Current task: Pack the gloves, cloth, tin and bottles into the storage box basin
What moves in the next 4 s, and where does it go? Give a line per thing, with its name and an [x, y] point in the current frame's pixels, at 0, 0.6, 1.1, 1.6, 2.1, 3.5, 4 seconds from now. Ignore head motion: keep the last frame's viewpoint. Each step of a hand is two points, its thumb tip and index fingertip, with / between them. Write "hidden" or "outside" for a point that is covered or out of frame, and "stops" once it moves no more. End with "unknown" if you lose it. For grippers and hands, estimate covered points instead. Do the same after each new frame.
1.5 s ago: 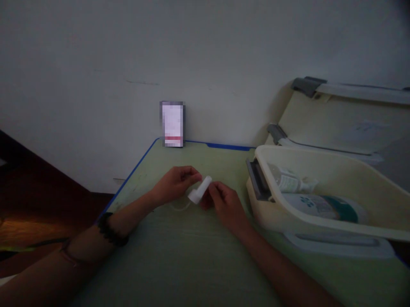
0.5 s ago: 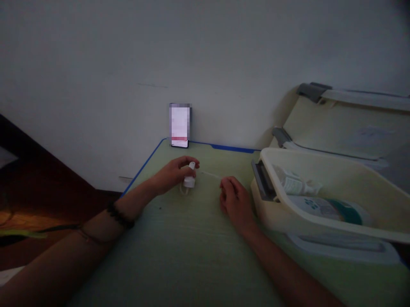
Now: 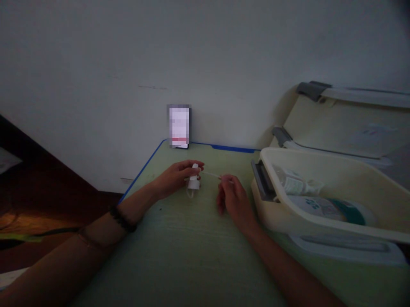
white trigger spray head with tube: [195, 177] [204, 180] [194, 173] [201, 187] [201, 194] [300, 131] [344, 152]
left hand: [201, 171]/[204, 166] [211, 175]/[213, 167] [203, 166]/[204, 159] [211, 184]/[215, 169] [203, 166]/[214, 173] [253, 134]/[253, 145] [261, 166]/[261, 156]
right hand: [223, 177]/[220, 182] [205, 191]/[205, 200] [211, 189]/[211, 175] [214, 187]/[207, 189] [194, 201]/[198, 180] [305, 138]/[300, 135] [355, 154]/[351, 168]

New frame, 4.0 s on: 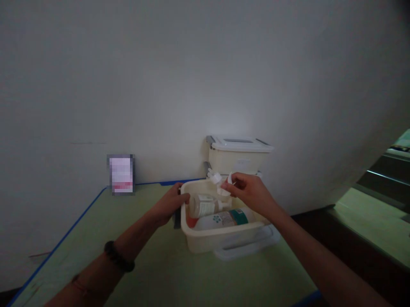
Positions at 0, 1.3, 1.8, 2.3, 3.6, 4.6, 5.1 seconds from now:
white trigger spray head with tube: [221, 182] [168, 219] [183, 207] [178, 208] stops
cream plastic storage box with gray latches: [221, 217] [139, 241] hidden hidden [159, 225] stops
left hand: [187, 200]/[190, 190] [93, 216]/[110, 210] unknown
right hand: [222, 184]/[228, 191] [176, 215]/[178, 216] [186, 201]/[189, 200] [184, 205]/[188, 205] [192, 203]/[193, 205] [186, 223]/[181, 225] [189, 205]/[188, 206]

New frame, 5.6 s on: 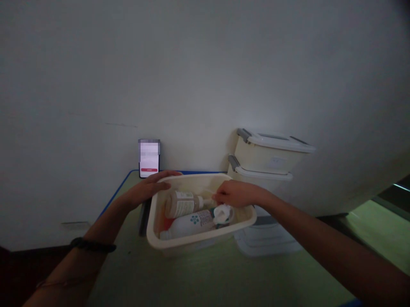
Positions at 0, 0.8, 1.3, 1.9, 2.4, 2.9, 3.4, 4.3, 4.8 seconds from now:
white trigger spray head with tube: [222, 213] [218, 205] [209, 201] [210, 196] stops
white box lid with gray handle: [267, 233] [267, 233] [267, 233] [267, 233] [264, 225] [268, 231] [285, 213] [207, 177] [188, 158]
left hand: [172, 184]/[180, 177] [173, 184]/[180, 177] [172, 184]/[179, 177] [172, 181]/[174, 176] [171, 185]/[166, 171] [172, 186]/[170, 170] [179, 179]/[178, 173] [166, 168]/[171, 162] unknown
right hand: [212, 194]/[221, 204] [219, 203]/[216, 203] [215, 195]/[211, 189] [224, 181]/[221, 175] [265, 229]/[252, 219] [263, 228]/[253, 222] [283, 208]/[276, 200] [226, 155]/[219, 150] [233, 139]/[224, 132]

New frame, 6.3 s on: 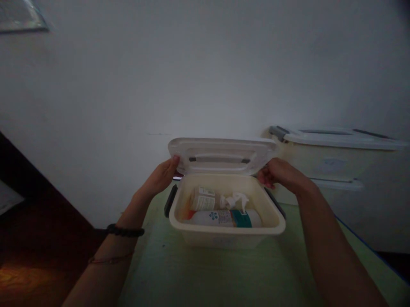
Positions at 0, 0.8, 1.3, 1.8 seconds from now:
white box lid with gray handle: [222, 157] [223, 198] stops
left hand: [180, 156]/[190, 165] [182, 166]/[193, 168] [198, 174]/[199, 172] [196, 172]/[196, 175]
right hand: [258, 163]/[261, 178] [263, 183]/[252, 179] [254, 181]/[257, 188] [251, 185]/[261, 194]

